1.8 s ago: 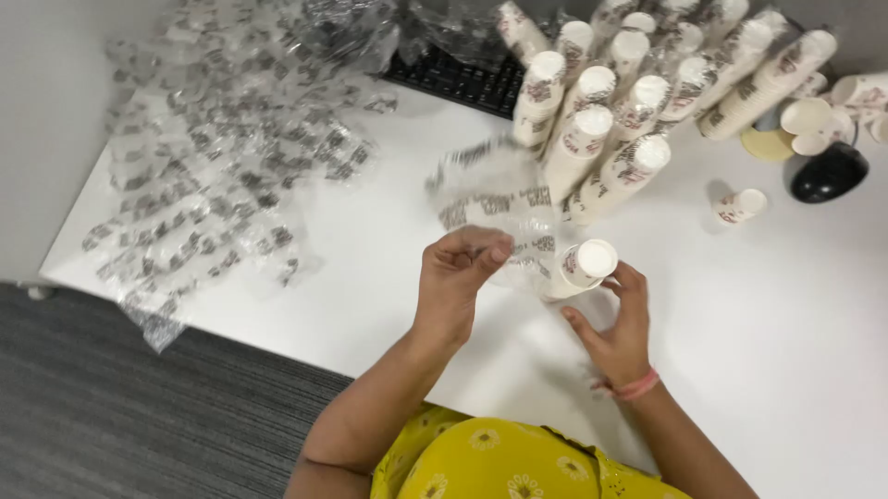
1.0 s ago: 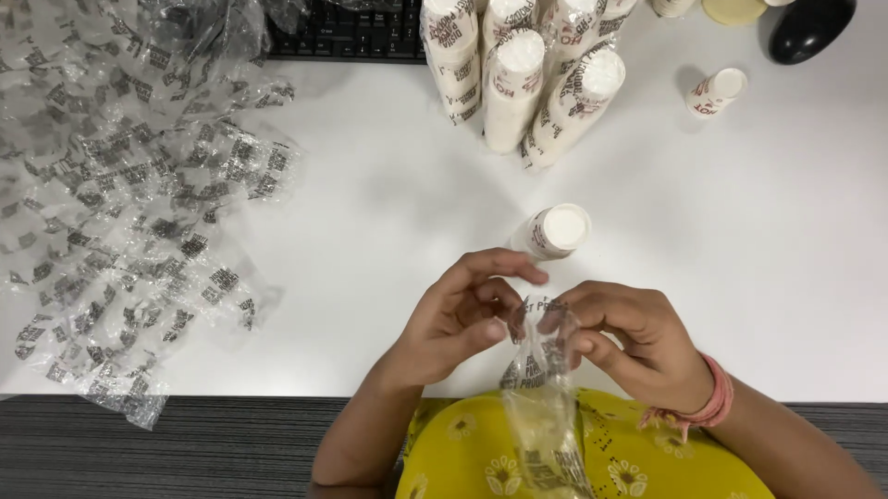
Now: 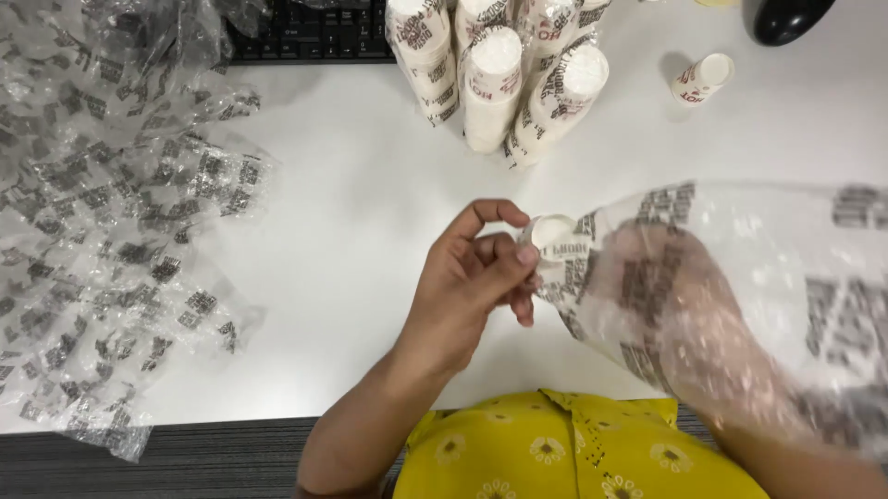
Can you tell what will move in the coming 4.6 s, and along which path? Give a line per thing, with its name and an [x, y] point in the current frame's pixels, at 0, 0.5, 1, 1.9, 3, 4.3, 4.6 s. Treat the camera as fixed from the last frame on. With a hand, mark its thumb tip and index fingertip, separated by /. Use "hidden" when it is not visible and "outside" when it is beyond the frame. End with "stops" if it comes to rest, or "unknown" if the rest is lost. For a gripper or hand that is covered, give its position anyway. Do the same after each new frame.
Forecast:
clear printed plastic sleeve: [721, 291] [708, 228] [673, 170] [661, 231] [582, 231] [621, 237] [623, 248]
left hand: [531, 250]/[527, 224] [522, 214]/[528, 192] [526, 222]/[549, 210] [522, 228]/[533, 219] [507, 229]/[516, 233] [510, 240]/[509, 238] [514, 241]/[506, 218]
right hand: [651, 267]/[628, 269] [607, 250]/[612, 211] [589, 237]/[596, 200] [574, 256]/[582, 220] [574, 267]/[559, 225] [627, 269]/[618, 229] [596, 250]/[555, 222]

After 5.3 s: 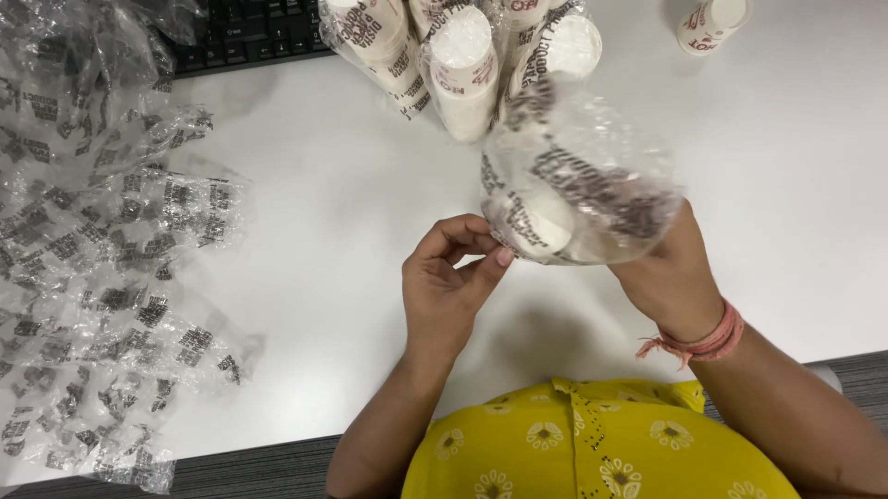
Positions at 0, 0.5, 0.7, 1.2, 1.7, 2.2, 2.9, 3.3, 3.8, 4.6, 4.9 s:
clear printed plastic sleeve: [580, 180] [586, 191] [578, 181] [622, 183] [611, 171] [541, 196] [534, 190] [505, 208] [493, 205] [497, 222] [500, 226]
tall stack of paper cups: [537, 226] [537, 226] [537, 226] [537, 226] [537, 226] [544, 240] [521, 231] [524, 241] [508, 242] [513, 249] [521, 248]
left hand: [503, 251]/[493, 230] [494, 242]/[494, 235] [493, 238]/[497, 235] [491, 231]/[501, 232] [513, 261]/[474, 189] [530, 263]/[518, 209] [557, 246]/[520, 186] [605, 318]/[451, 197] [557, 239]/[500, 193] [558, 241]/[510, 204] [566, 254]/[518, 205]
right hand: [584, 221]/[580, 197] [580, 232]/[581, 203] [569, 231]/[560, 203] [573, 239]/[562, 203] [604, 260]/[629, 157] [506, 270]/[524, 194] [508, 252]/[496, 212] [507, 262]/[499, 206] [507, 266]/[502, 211] [509, 268]/[506, 207] [505, 261]/[505, 199]

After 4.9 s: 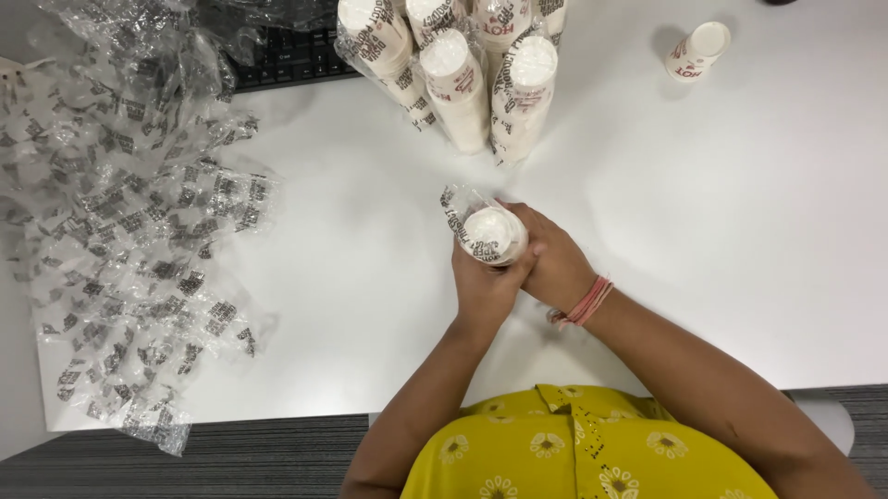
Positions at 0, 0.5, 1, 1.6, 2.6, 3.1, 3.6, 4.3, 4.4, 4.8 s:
clear printed plastic sleeve: [486, 226] [433, 231] [443, 215] [504, 287] [540, 294] [529, 301] [515, 313] [503, 301] [506, 305] [526, 317]
tall stack of paper cups: [495, 237] [457, 240] [463, 244] [514, 327] [532, 328] [525, 331] [517, 338] [516, 329] [520, 333] [531, 341]
left hand: [540, 249]/[500, 207] [479, 229]/[422, 184] [451, 237]/[462, 204] [499, 312]/[511, 296] [526, 354]/[519, 338] [517, 359]/[510, 345] [510, 382]/[508, 370] [505, 368]/[498, 363] [508, 367]/[501, 364] [514, 379]/[507, 372]
right hand: [491, 258]/[492, 204] [486, 274]/[492, 224] [508, 277]/[501, 243] [540, 336]/[541, 324] [539, 354]/[544, 345] [537, 361]/[537, 354] [548, 398]/[534, 382] [555, 346]/[552, 334] [557, 344]/[554, 336] [559, 374]/[561, 361]

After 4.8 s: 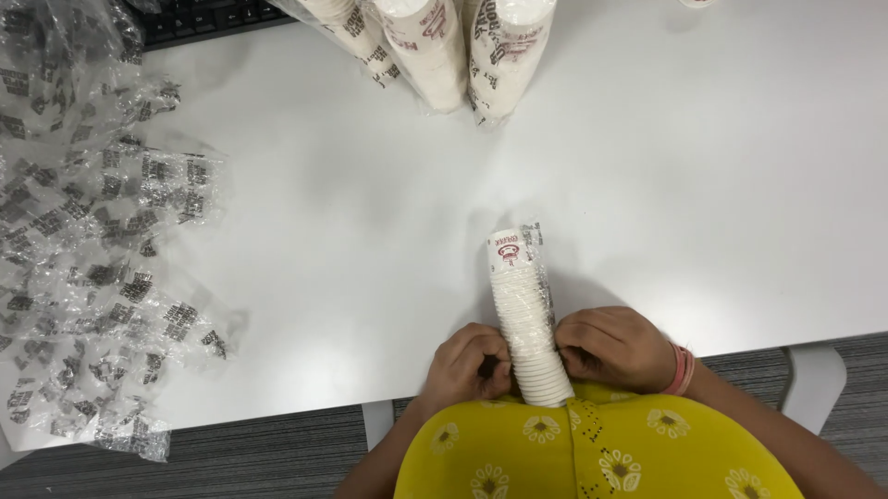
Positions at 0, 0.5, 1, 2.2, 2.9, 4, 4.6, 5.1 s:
clear printed plastic sleeve: [522, 291] [534, 275] [568, 273] [653, 260] [574, 256] [613, 274] [643, 260] [698, 178]
tall stack of paper cups: [529, 319] [530, 303] [550, 294] [549, 298] [536, 284] [541, 298] [549, 292] [504, 292]
left hand: [510, 358]/[503, 351] [521, 357]/[486, 268] [547, 372]/[530, 266] [546, 342]/[540, 278] [548, 336]/[530, 259] [543, 342]/[536, 277] [546, 330]/[536, 274] [532, 308]/[484, 254]
right hand: [559, 353]/[562, 341] [553, 338]/[552, 327] [606, 265]/[596, 234] [782, 202]/[804, 179] [623, 205]/[630, 193] [701, 206]/[690, 209] [761, 221]/[757, 195] [768, 81]/[752, 74]

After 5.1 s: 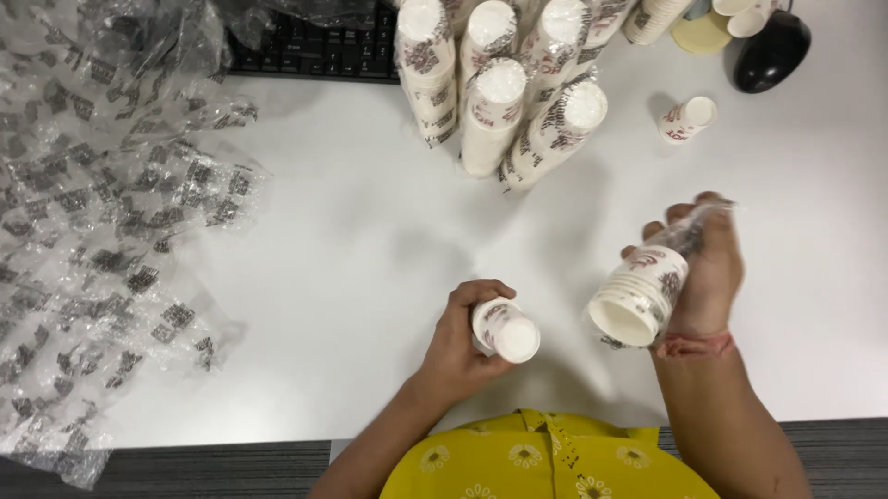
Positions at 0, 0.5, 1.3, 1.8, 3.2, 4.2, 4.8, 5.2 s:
clear printed plastic sleeve: [663, 263] [675, 265] [706, 305] [699, 297] [680, 315] [689, 294] [671, 314] [728, 269]
short stack of paper cups: [638, 295] [642, 298] [607, 325] [592, 319] [556, 311] [509, 270] [544, 311] [442, 267]
left hand: [524, 351]/[491, 295] [535, 375]/[506, 319] [607, 398]/[545, 366] [583, 363]/[566, 338] [532, 340]/[544, 324] [499, 297]/[509, 272] [546, 333]/[546, 307] [394, 262]/[430, 244]
right hand: [714, 203]/[704, 197] [738, 208]/[716, 206] [854, 301]/[819, 291] [849, 279]/[808, 280] [692, 320]/[717, 322] [708, 299]/[724, 296] [683, 316]/[705, 303] [744, 271]/[766, 260]

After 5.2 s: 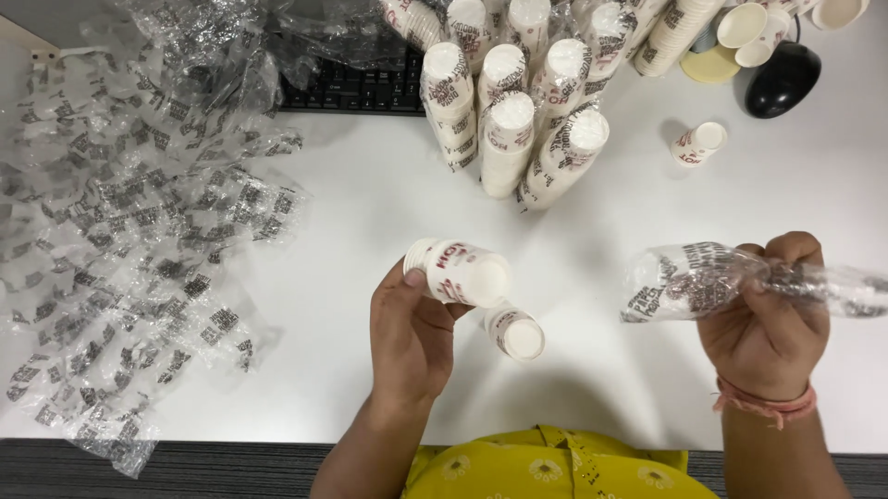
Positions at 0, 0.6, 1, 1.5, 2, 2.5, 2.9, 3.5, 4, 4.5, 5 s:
clear printed plastic sleeve: [735, 280] [589, 263] stops
short stack of paper cups: [458, 273] [559, 378] [575, 350] [589, 341] hidden hidden hidden hidden hidden hidden hidden
clear printed plastic sleeve: hidden hidden hidden hidden hidden [225, 139] [369, 281] [435, 408] [519, 399] [538, 399] [550, 387]
left hand: [415, 268]/[448, 253] [531, 407]/[534, 372] [358, 304]/[329, 282] [152, 346]/[110, 343] [209, 244]/[81, 239] [213, 128]/[215, 148] [368, 286]/[324, 293] [308, 475]/[319, 410] [538, 357]/[541, 271] [512, 323]/[508, 309] [542, 355]/[535, 342]
right hand: [750, 281]/[771, 270] [558, 402]/[587, 335] [548, 372]/[555, 313] [552, 358]/[552, 303] [534, 384]/[530, 284] [653, 350]/[641, 282] [542, 340]/[567, 235] [561, 303]/[562, 217] [541, 319]/[549, 244] [567, 304]/[560, 295] [567, 327]/[563, 318]

